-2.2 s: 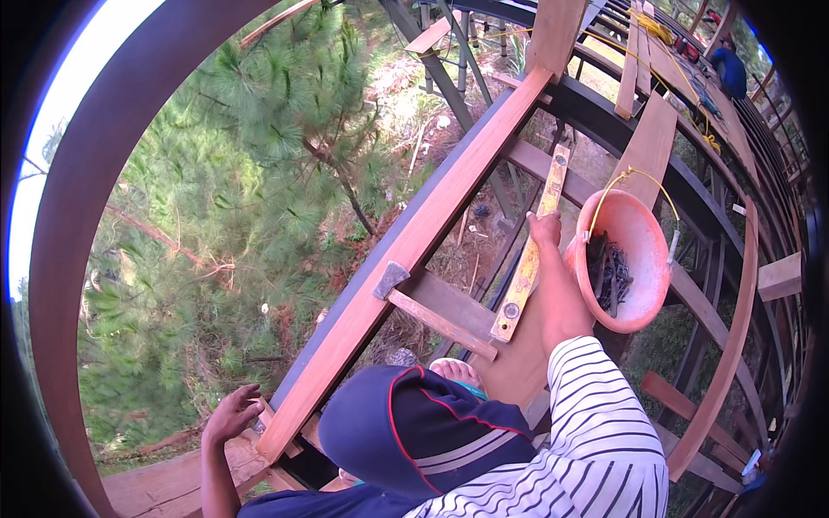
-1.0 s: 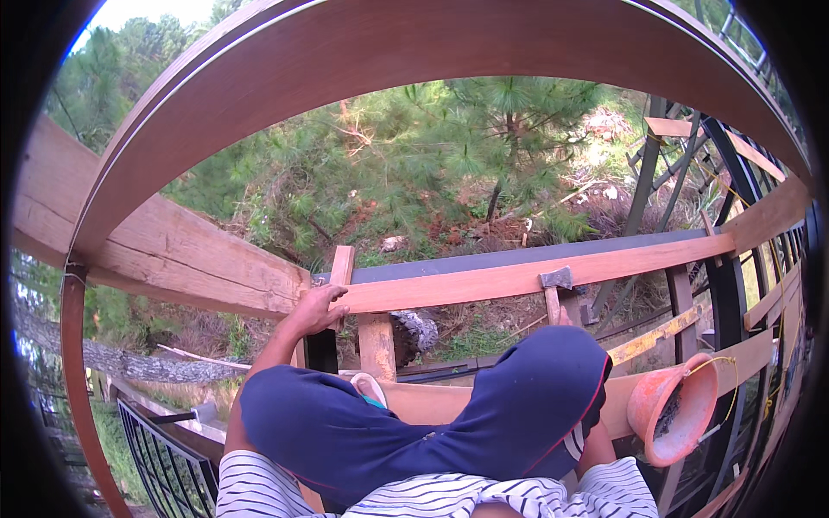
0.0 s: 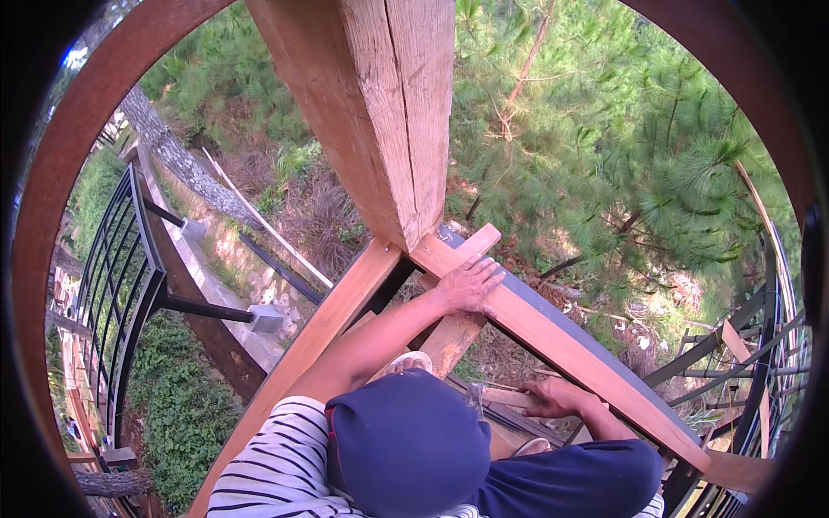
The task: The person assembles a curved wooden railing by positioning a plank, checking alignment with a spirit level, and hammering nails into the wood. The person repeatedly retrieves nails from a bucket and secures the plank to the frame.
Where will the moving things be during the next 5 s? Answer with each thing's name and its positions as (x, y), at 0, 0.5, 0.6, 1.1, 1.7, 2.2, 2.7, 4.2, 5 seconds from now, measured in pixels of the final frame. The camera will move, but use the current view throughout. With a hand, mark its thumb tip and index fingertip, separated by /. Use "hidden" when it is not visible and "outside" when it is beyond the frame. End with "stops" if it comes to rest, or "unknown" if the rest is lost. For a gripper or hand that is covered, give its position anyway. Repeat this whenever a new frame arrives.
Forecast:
yellow spirit level: (671, 496) (671, 496) (671, 496) (671, 496) (671, 496) (671, 496) (671, 496) (717, 418) (718, 397)
hatchet with wooden handle: (512, 399) (531, 361) (521, 381) (534, 360) (530, 376) (603, 382) (601, 369) stops
left hand: (495, 317)/(501, 272) (499, 304)/(504, 272) (502, 304)/(505, 273) (504, 304)/(509, 275) (509, 295)/(513, 268) (532, 319)/(544, 282) (598, 328)/(613, 297) (708, 465)/(708, 444) (720, 449)/(724, 421)
right hand: (527, 415)/(524, 391) (537, 385)/(544, 367) (529, 402)/(532, 382) (541, 385)/(546, 363) (543, 397)/(545, 378) (623, 418)/(635, 396) (642, 410)/(660, 389) (666, 439)/(668, 414) outside

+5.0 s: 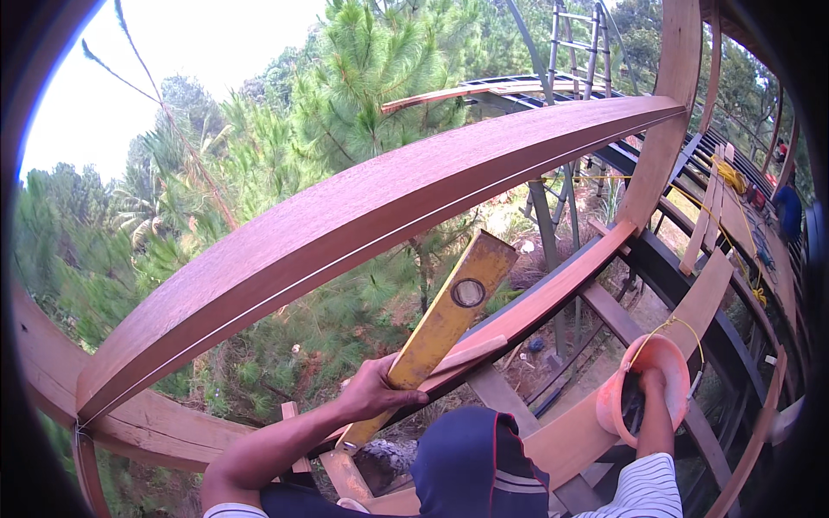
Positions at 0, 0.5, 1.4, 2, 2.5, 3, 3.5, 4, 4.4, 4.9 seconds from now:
yellow spirit level: (421, 350) (415, 389) (267, 429) outside outside (160, 509) (156, 488) (151, 484) stops
green pencil: hidden hidden hidden hidden (249, 448) (229, 413) (215, 493) (210, 488) stops
left hand: (428, 399)/(421, 370) (403, 418)/(395, 379) (349, 454)/(345, 440) outside outside (151, 488)/(146, 489) (138, 474)/(135, 477) (133, 468)/(128, 473) (134, 466)/(133, 471) (138, 466)/(135, 468)
right hand: (642, 376)/(643, 374) (629, 386)/(633, 391) (394, 446)/(365, 413) (302, 505)/(295, 517) (264, 465)/(247, 453) (230, 453)/(223, 442) (218, 516)/(196, 483) (210, 504)/(197, 481) stops

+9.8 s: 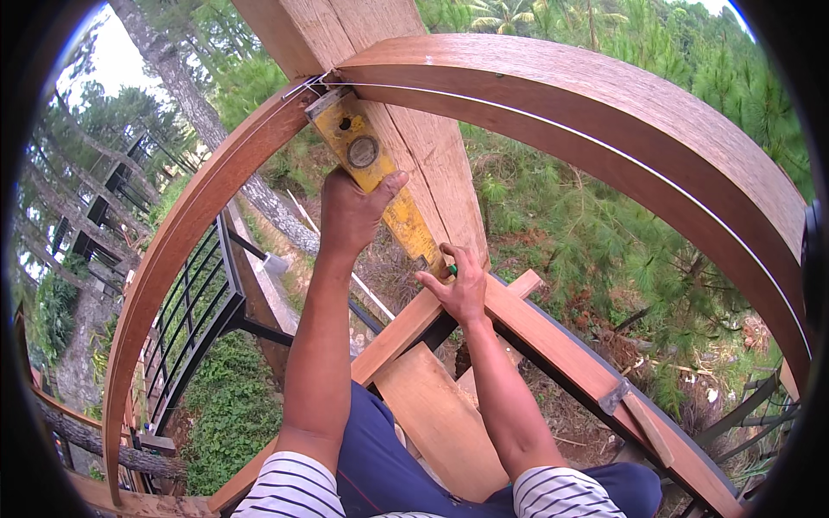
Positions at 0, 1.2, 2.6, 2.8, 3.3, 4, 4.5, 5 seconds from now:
green pencil: (452, 269) (474, 276) (465, 289) (485, 313) (488, 310) (476, 271) (474, 279) (472, 278)
left hand: (403, 175)/(393, 174) (396, 162)/(383, 159) (399, 171)/(386, 169) stops
right hand: (425, 266)/(445, 248) (477, 266)/(477, 270) (450, 294)/(463, 273) (432, 301)/(454, 269) (438, 295)/(454, 271) (485, 261)/(483, 262) (479, 276)/(476, 273) (476, 273)/(473, 272)

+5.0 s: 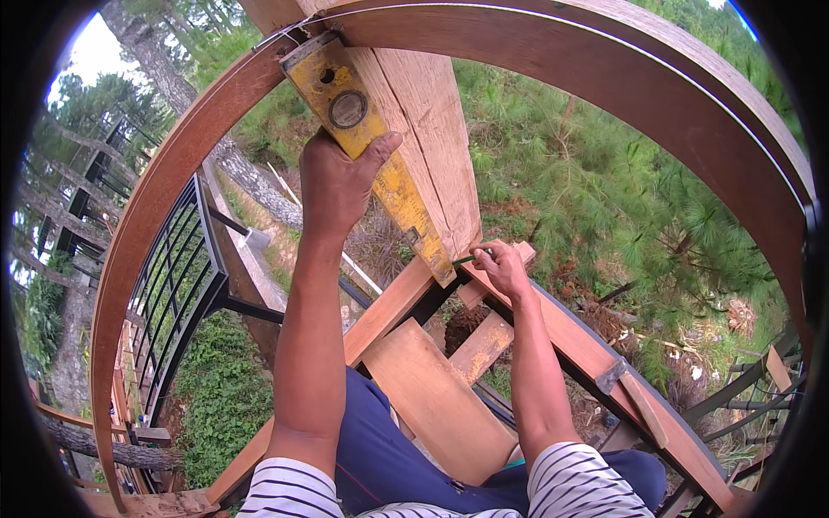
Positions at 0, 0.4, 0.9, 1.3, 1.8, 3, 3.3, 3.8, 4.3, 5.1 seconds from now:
yellow spirit level: (381, 168) (381, 169) (382, 165) (302, 256) (278, 260) (348, 382) (328, 367) (327, 352) (338, 357) (338, 357)
hatchet with wooden handle: (636, 399) (636, 399) (636, 399) (636, 399) (636, 399) (636, 399) (636, 399) (636, 399) (630, 391) (630, 370)
green pencil: (471, 258) (472, 257) (471, 263) (498, 265) (493, 295) (509, 358) (506, 367) (576, 367) (658, 443) hidden
left hand: (396, 140)/(379, 135) (396, 138)/(378, 133) (395, 134)/(377, 127) (310, 273)/(306, 220) (296, 311)/(303, 257) (270, 397)/(284, 401) (312, 421)/(325, 427) (312, 417)/(324, 425) (299, 408)/(310, 419) (492, 305)/(459, 283)
right hand: (476, 252)/(472, 251) (476, 251)/(473, 250) (472, 260)/(471, 256) (484, 211)/(488, 226) (492, 279)/(499, 277) (445, 379)/(439, 342) (445, 372)/(444, 350) (523, 345)/(535, 322) (616, 412)/(646, 384) (617, 385)/(621, 381)

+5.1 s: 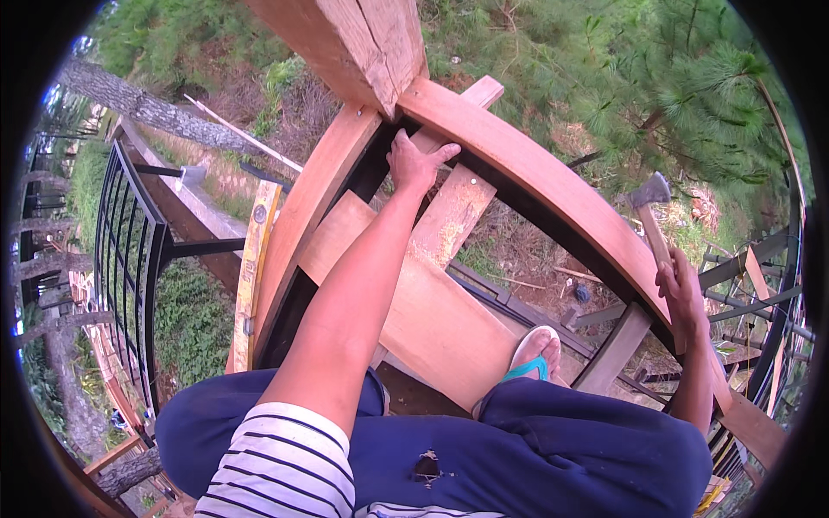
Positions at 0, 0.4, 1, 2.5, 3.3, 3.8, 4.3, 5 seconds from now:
hatchet with wooden handle: (658, 243) (549, 123) (496, 114) (493, 120) (492, 123) (539, 155) (672, 341) (754, 431)
short wooden wedge: (460, 114) (453, 117) (442, 139) (441, 134) (446, 129) (452, 121) (458, 107) (458, 107)
left hand: (457, 152)/(399, 129) (454, 153)/(420, 144) (447, 156)/(420, 135) (450, 155)/(421, 143) (446, 158)/(426, 148) (431, 165)/(400, 154) (628, 251)/(618, 253) (736, 285)/(741, 298)
right hand: (660, 265)/(660, 258) (542, 129)/(544, 100) (509, 129)/(496, 101) (504, 131)/(495, 107) (505, 134)/(495, 107) (539, 190)/(550, 163) (618, 377)/(642, 342) unknown

